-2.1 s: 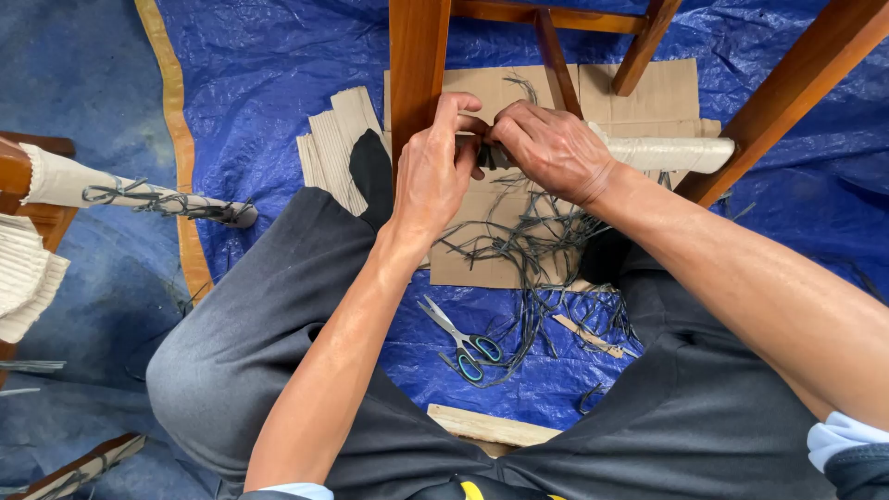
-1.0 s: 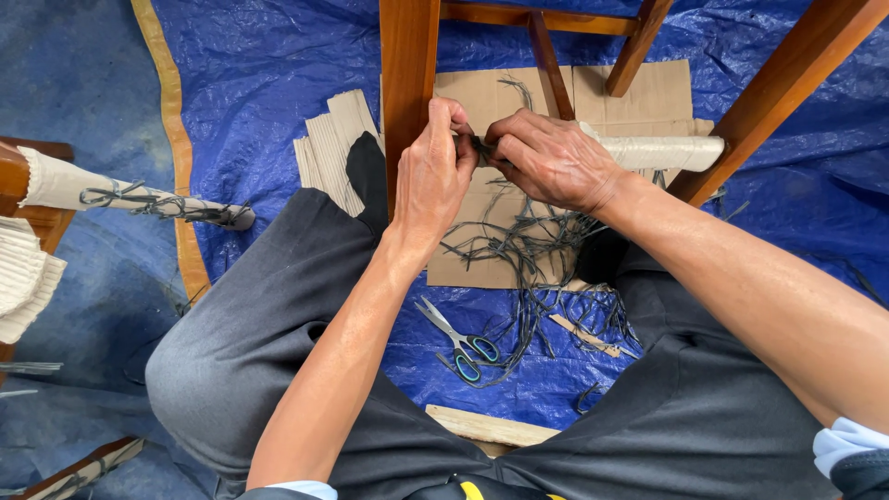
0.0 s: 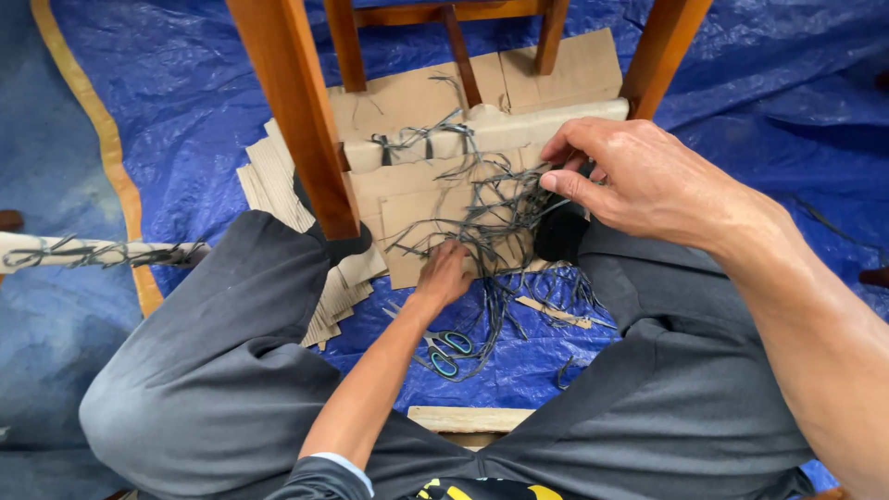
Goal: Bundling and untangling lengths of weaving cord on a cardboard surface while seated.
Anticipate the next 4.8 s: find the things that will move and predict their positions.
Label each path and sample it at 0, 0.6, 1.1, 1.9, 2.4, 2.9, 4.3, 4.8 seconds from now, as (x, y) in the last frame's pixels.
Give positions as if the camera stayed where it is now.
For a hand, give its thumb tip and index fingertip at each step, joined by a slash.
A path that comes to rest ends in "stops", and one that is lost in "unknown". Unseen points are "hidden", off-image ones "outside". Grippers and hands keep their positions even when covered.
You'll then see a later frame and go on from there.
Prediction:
gray cord strip: hidden (538, 225) (559, 188) (531, 107) (563, 107) (526, 108) (526, 99) (521, 101)
left hand: (468, 274)/(468, 253) (538, 243)/(540, 228) (532, 183)/(547, 169) (497, 99)/(493, 88) (564, 96)/(543, 107) (535, 96)/(505, 91) (521, 124)/(518, 116) (522, 136)/(520, 124)
right hand: (547, 179)/(550, 157) (595, 154)/(598, 141) (546, 140)/(553, 133) (565, 114)/(558, 136) (568, 97)/(569, 111) (538, 242)/(548, 248) (535, 145)/(528, 157) (521, 76)/(525, 98)

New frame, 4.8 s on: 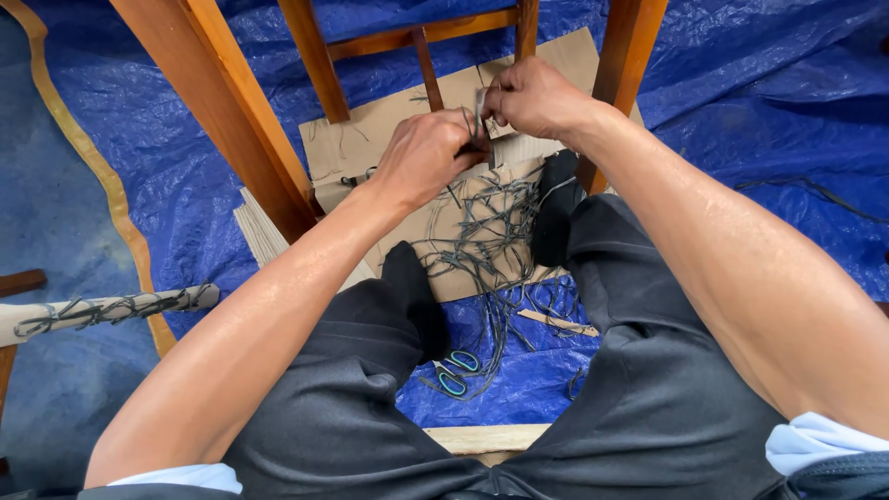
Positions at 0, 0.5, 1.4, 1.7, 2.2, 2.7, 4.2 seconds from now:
gray cord strip: (482, 122) (488, 119) (494, 141) (487, 152) (487, 150) stops
left hand: (484, 157)/(481, 145) (484, 141)/(480, 131) (494, 122)/(480, 122) (490, 112)/(477, 115) (482, 93)/(476, 109) (482, 103)/(482, 105) (486, 123)/(478, 118)
right hand: (481, 96)/(489, 117) (487, 60)/(495, 74) (472, 183)/(482, 183) (479, 186)/(475, 204) (522, 191)/(514, 200) (516, 186)/(518, 187) (508, 141)/(500, 130)

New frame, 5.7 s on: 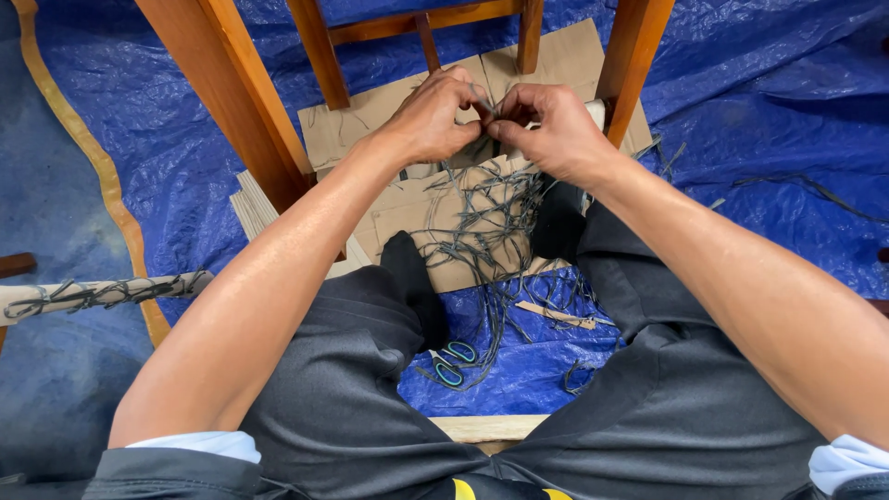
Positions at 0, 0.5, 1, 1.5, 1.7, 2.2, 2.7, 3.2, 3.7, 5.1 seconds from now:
left hand: (483, 128)/(487, 115) (497, 90)/(473, 129) (492, 100)/(475, 114) (493, 88)/(473, 96) (490, 86)/(468, 94) (489, 86)/(469, 92) (486, 85)/(465, 89) (476, 87)/(461, 92) (475, 86)/(459, 88) (489, 97)/(479, 93)
right hand: (491, 128)/(500, 133) (501, 126)/(504, 115) (504, 134)/(511, 120) (528, 109)/(528, 105) (531, 148)/(515, 135) (513, 162)/(487, 147) (513, 167)/(498, 157) (503, 125)/(506, 116) (518, 164)/(482, 148) (499, 119)/(491, 125)

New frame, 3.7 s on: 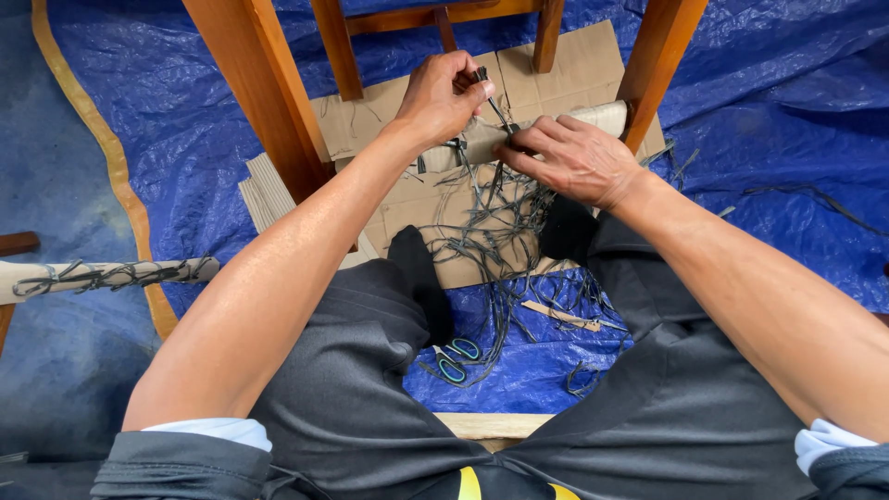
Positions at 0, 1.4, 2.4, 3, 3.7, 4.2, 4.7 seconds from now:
left hand: (492, 84)/(476, 86) (508, 96)/(497, 91) (487, 133)/(484, 125) (490, 122)/(496, 100) (506, 129)/(496, 90) (502, 112)/(513, 106) (499, 120)/(505, 117)
right hand: (533, 165)/(498, 146) (516, 119)/(507, 124) (514, 111)/(504, 121) (506, 116)/(507, 124) (513, 130)/(514, 109) (517, 136)/(524, 114) (519, 131)/(526, 114)

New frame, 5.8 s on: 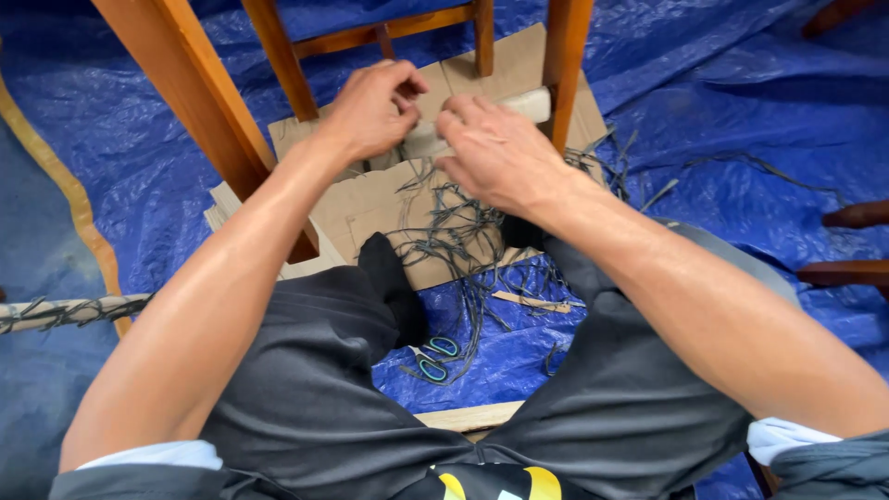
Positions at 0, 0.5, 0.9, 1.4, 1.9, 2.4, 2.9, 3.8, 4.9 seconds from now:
tangled pile of gray cords: (458, 229) (458, 229) (458, 229) (524, 199) (501, 202) (470, 198) (459, 197) (481, 192) (427, 175)
left hand: (415, 105)/(419, 89) (370, 96)/(374, 68) (424, 211)/(425, 181) (406, 303)/(404, 271) (413, 306)/(416, 275) (425, 328)/(426, 304) (471, 335)/(440, 305) (455, 230)/(461, 232) (481, 331)/(455, 309)
right hand: (443, 162)/(452, 129) (540, 249)/(545, 212) (662, 177)/(650, 181) (597, 221)/(633, 198) (540, 215)/(554, 198) (481, 176)/(496, 148) (513, 270)/(541, 244) (575, 208)/(573, 190) (496, 288)/(500, 269)

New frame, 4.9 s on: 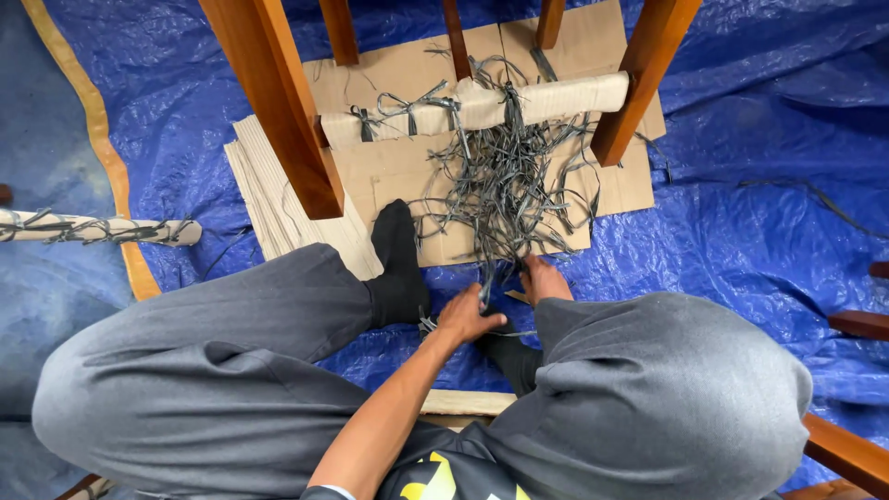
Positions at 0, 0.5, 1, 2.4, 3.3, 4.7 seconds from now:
gray cord length: (485, 294) (496, 242) (479, 170) (439, 192) (479, 201) (469, 199)
left hand: (502, 317)/(478, 290) (502, 246)/(489, 245) (494, 176)/(480, 180) (383, 160)/(401, 159) (376, 183)/(382, 197) (470, 177)/(482, 192)
right hand: (521, 276)/(529, 258) (562, 178)/(571, 161) (603, 189)/(607, 196) (508, 187)/(498, 213) (575, 158)/(555, 173) (475, 217)/(462, 237)

